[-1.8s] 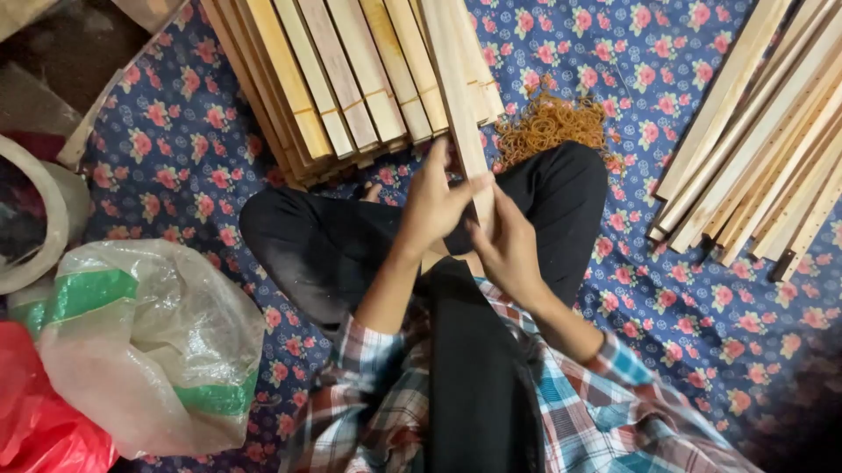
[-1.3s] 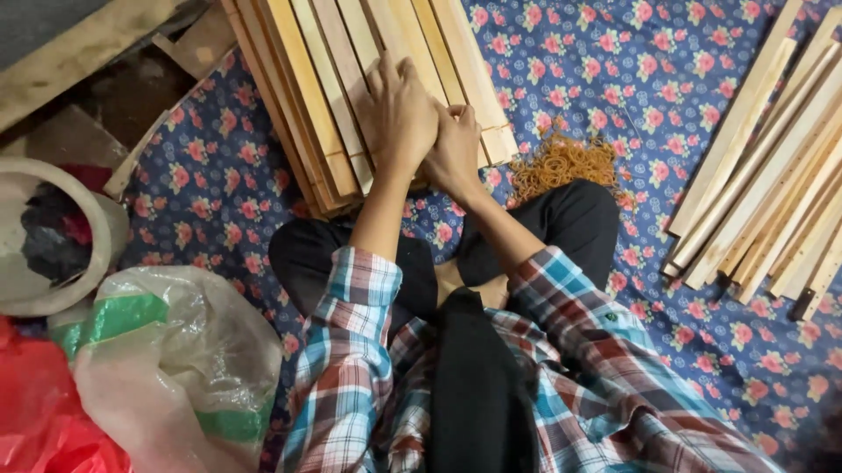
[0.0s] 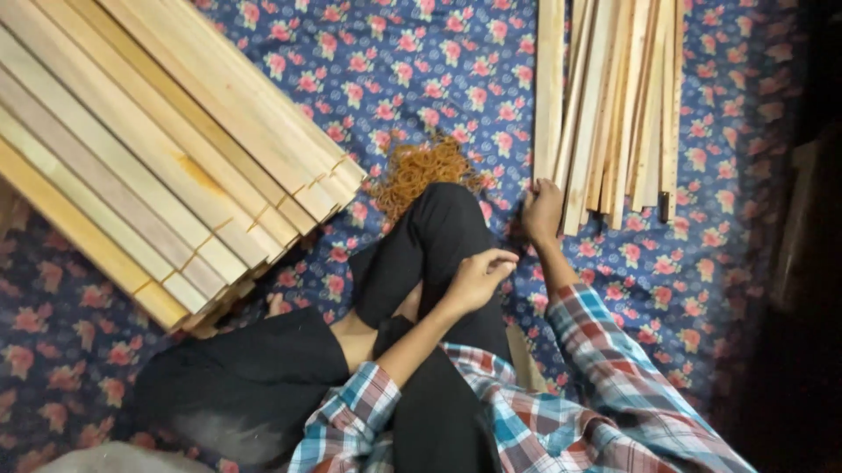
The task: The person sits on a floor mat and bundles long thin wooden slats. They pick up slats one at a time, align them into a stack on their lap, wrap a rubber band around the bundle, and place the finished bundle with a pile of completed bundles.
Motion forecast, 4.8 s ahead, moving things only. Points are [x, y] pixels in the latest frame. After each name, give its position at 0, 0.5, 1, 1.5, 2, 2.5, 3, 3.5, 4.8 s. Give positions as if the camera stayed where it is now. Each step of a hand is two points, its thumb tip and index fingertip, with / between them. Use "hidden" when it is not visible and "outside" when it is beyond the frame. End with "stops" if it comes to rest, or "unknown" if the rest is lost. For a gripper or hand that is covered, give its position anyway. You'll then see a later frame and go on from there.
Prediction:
pale wooden slat bundle: [549, 79] [543, 84] [508, 189] [507, 189] [506, 196] [373, 320] [311, 368] [320, 360] [306, 391]
left hand: [512, 268]/[519, 260] [507, 264]/[514, 257] [506, 238]/[503, 229] [506, 231]/[500, 232] [498, 253]/[493, 237] [306, 422]/[321, 385] [366, 355]/[327, 315] [384, 316]/[362, 291] [368, 346]/[356, 326]
right hand: [526, 192]/[534, 180] [522, 190]/[538, 177] [526, 268]/[522, 267] [525, 234]/[541, 224] [510, 259]/[512, 269] [464, 216]/[459, 200] [390, 257]/[398, 244] [404, 262]/[409, 239] [452, 276]/[452, 239]

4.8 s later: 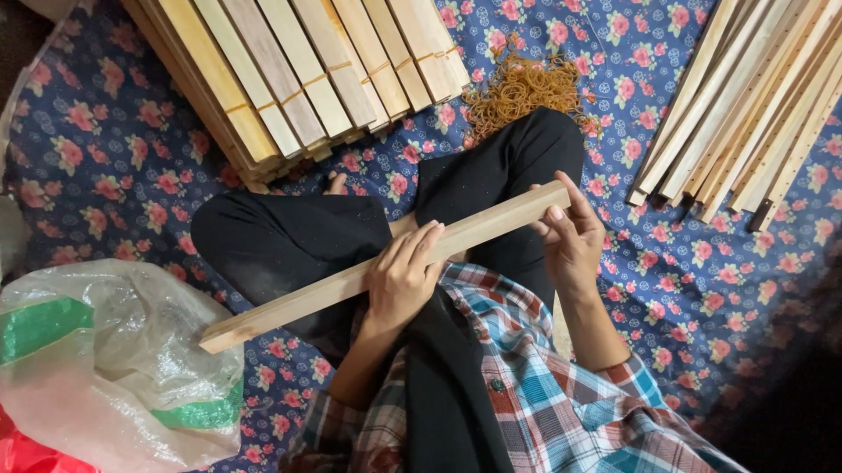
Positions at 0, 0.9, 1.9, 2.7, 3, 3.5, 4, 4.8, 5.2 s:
pale wooden slat bundle: [388, 267] [367, 266] [367, 283] [362, 271] [364, 269] [363, 273] [359, 279] [360, 282] [373, 305]
orange rubber band: hidden hidden hidden [553, 80] [530, 160] [532, 191] [557, 191] [491, 225] [493, 216]
left hand: [445, 249]/[444, 225] [509, 193]/[493, 203] [502, 215]/[490, 223] [485, 214]/[508, 169] [482, 211]/[498, 173] [505, 212]/[490, 192] [492, 214]/[487, 211] [459, 185]/[465, 175] [486, 227]/[488, 216]
right hand: [555, 209]/[565, 173] [504, 100]/[505, 93] [516, 99]/[517, 93] [545, 89]/[545, 76] [564, 166]/[527, 141] [516, 191]/[518, 176] [563, 193]/[579, 170] [572, 272]/[554, 293] [563, 197]/[533, 173]

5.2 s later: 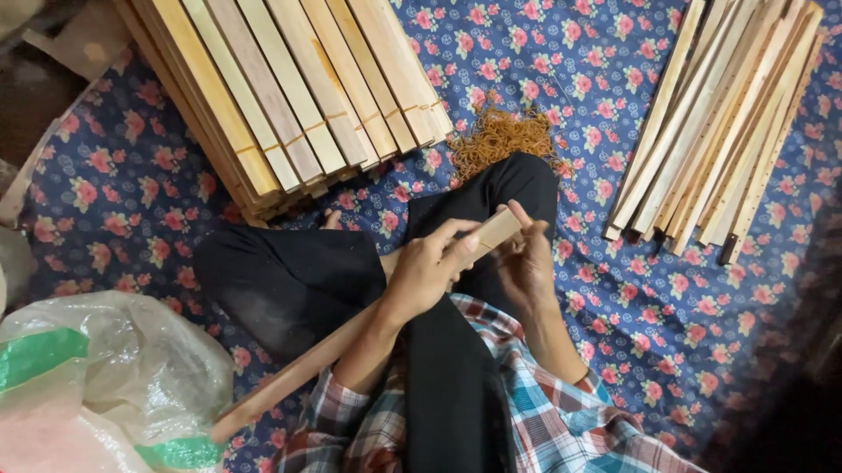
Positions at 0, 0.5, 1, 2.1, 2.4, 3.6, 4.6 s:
pale wooden slat bundle: [372, 321] [234, 256] [225, 163] [462, 108] [475, 135] [423, 256] [385, 288]
orange rubber band: [484, 242] [470, 269] hidden hidden hidden [299, 352] [245, 370]
left hand: [477, 241]/[479, 234] [452, 264]/[439, 252] [477, 285]/[464, 229] [489, 146]/[450, 125] [474, 191]/[443, 165] [382, 295]/[378, 277] [498, 213]/[483, 231]
right hand: [546, 223]/[519, 204] [491, 282]/[478, 259] [451, 316]/[454, 289] [430, 281]/[434, 273] [476, 224]/[481, 184] [560, 159]/[563, 140] [475, 132]/[476, 131]

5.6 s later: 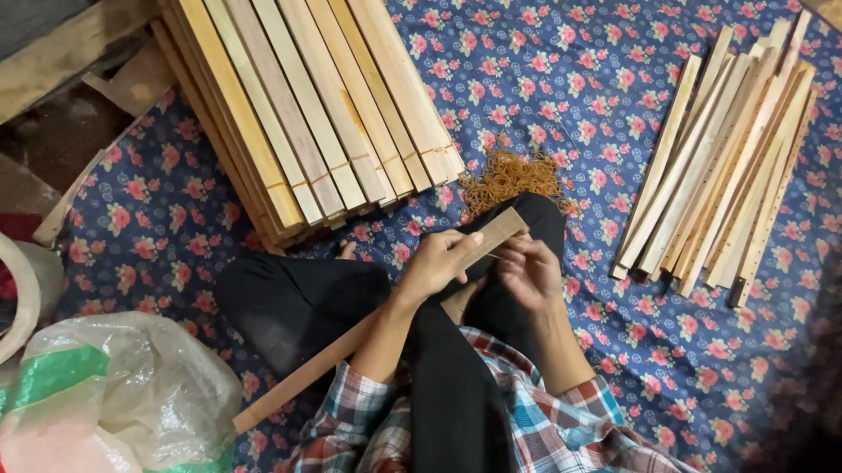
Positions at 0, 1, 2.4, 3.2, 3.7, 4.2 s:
pale wooden slat bundle: [384, 318] [378, 321] [308, 153] [459, 152] [435, 92] [344, 24]
orange rubber band: [255, 414] [271, 440] hidden hidden hidden hidden
orange rubber band: [500, 250] [478, 256] hidden [478, 305] hidden hidden
left hand: [476, 241]/[478, 252] [444, 224]/[451, 234] [483, 289]/[477, 234] [491, 252]/[473, 232] [474, 210]/[451, 187] [400, 120]/[370, 90]
right hand: [520, 243]/[526, 231] [545, 281]/[536, 319] [461, 306]/[465, 304] [464, 294]/[457, 295] [448, 251]/[468, 205] [383, 152]/[393, 120]

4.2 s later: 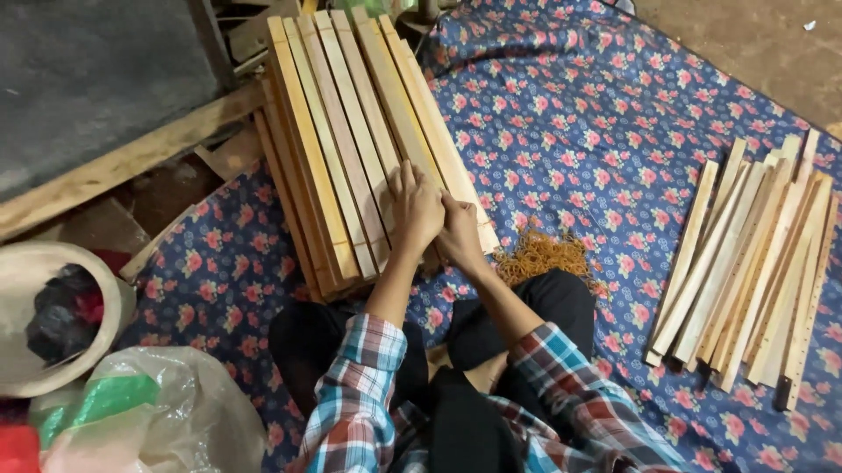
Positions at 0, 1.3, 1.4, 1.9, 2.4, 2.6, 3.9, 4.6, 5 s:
pale wooden slat bundle: [401, 121] [410, 141] stops
cream wooden slat bundle: [701, 258] [701, 258] [700, 260] [682, 266] [587, 303] [584, 308] [564, 325] [446, 363] [445, 367]
whitish wooden slat: [718, 260] [718, 260] [718, 260] [718, 260] [718, 260] [701, 257] [680, 230] stops
left hand: [439, 194]/[416, 169] [588, 360]/[595, 355] [592, 370]/[598, 366] [603, 351]/[600, 343] [569, 338]/[568, 326] [568, 337]/[566, 329] [475, 373]/[491, 351] [508, 360]/[507, 304] [509, 345]/[510, 314]
right hand: [422, 219]/[433, 194] [636, 342]/[646, 339] [636, 349]/[651, 350] [617, 346]/[617, 338] [635, 348]/[645, 359] [630, 352]/[653, 359] [671, 280]/[652, 277] [529, 305]/[530, 303] [580, 304]/[586, 278]

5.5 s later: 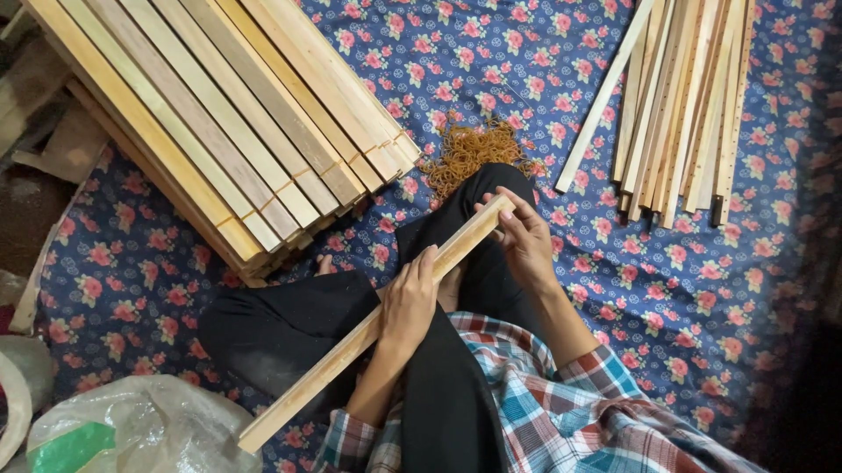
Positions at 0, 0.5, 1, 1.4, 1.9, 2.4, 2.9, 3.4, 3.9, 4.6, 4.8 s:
cream wooden slat bundle: [379, 321] [374, 318] [373, 318] [373, 319] [358, 327] [342, 335] [361, 344] [317, 373] [166, 275] [348, 132] [387, 136]
orange rubber band: hidden hidden hidden [476, 131] [507, 179] [445, 218] [455, 247] [454, 292] [442, 304] [424, 323] [377, 354]
left hand: [439, 278]/[435, 247] [463, 253]/[441, 230] [464, 234]/[456, 239] [461, 240]/[454, 244] [445, 240]/[442, 239] [423, 235]/[422, 237] [422, 254]/[427, 251] [438, 301]/[441, 300] [441, 313]/[423, 318] [378, 178]/[374, 154] [407, 203]/[386, 174]
right hand: [505, 211]/[502, 186] [502, 211]/[502, 187] [477, 136]/[474, 127] [472, 130]/[475, 129] [505, 179]/[510, 155] [462, 237]/[457, 218] [485, 245]/[482, 208] [468, 279]/[460, 264] [443, 335]/[458, 329] [436, 303]/[415, 319] [433, 249]/[403, 244]

